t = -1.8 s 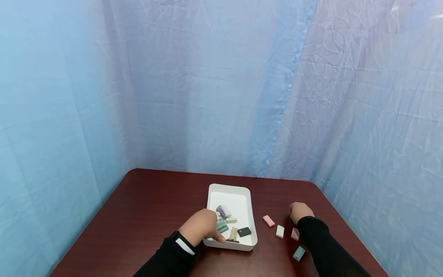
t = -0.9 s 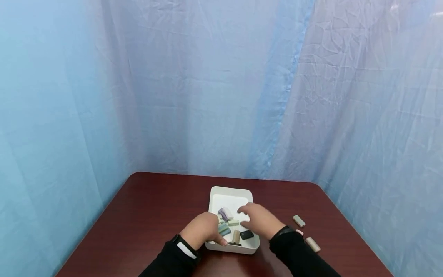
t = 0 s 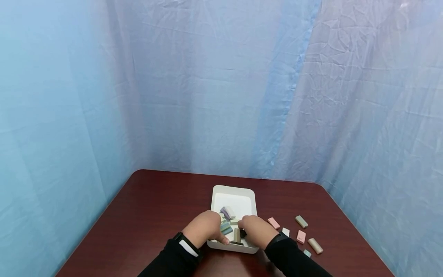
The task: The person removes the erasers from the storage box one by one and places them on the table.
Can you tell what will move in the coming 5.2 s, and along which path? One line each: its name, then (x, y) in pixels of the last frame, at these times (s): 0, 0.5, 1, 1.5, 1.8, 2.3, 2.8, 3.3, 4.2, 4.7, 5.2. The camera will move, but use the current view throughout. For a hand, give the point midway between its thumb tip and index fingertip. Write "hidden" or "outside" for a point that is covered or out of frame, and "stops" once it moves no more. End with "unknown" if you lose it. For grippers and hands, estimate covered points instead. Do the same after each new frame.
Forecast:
dark grey eraser: (243, 233) (268, 212) (312, 223) (312, 227) hidden hidden hidden hidden (316, 231) stops
right hand: (245, 233) (267, 217) (313, 224) (315, 228) (314, 226) (314, 225) (313, 227) (279, 213) (226, 233) (229, 233) (237, 238)

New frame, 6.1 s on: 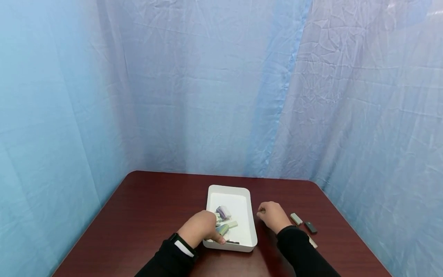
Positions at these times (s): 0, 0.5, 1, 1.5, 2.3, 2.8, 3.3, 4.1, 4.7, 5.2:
pale yellow-green eraser: (233, 225) (233, 225) (233, 225) (233, 225) (231, 224) (231, 225) (238, 224) (308, 245) (313, 259) (312, 259)
right hand: (258, 214) (261, 211) (260, 213) (252, 204) (230, 232) (232, 227) (239, 226) (303, 246) (311, 260) (311, 260)

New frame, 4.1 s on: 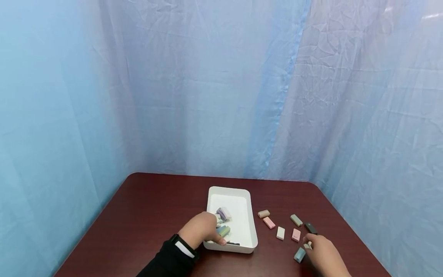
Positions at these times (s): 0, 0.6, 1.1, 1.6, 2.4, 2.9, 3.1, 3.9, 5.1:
pale yellow-green eraser: (307, 246) (312, 260) (312, 260) (313, 262) stops
right hand: (303, 247) (311, 261) (311, 261) (291, 243) (230, 239) (227, 240) (232, 239) (237, 241) unknown

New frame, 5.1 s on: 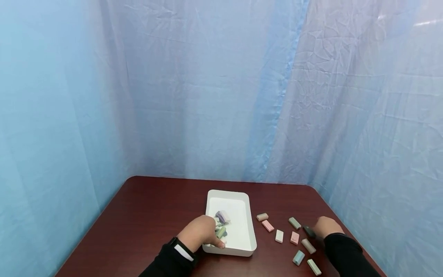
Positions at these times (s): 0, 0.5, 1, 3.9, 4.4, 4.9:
dark grey eraser: hidden (315, 237) hidden (324, 242) stops

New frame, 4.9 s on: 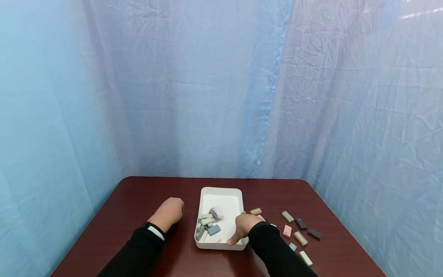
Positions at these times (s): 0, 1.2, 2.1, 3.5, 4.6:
left hand: (182, 213) (181, 211) (212, 220) unknown

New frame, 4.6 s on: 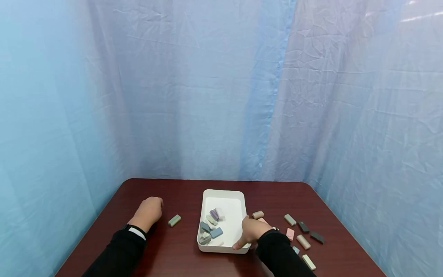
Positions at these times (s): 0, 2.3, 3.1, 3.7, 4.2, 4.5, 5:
grey-green eraser: (204, 238) (217, 235) (216, 236) (204, 212) (181, 208) (180, 213) (179, 213)
left hand: (162, 208) (219, 237) (220, 242) (208, 215) (182, 207) stops

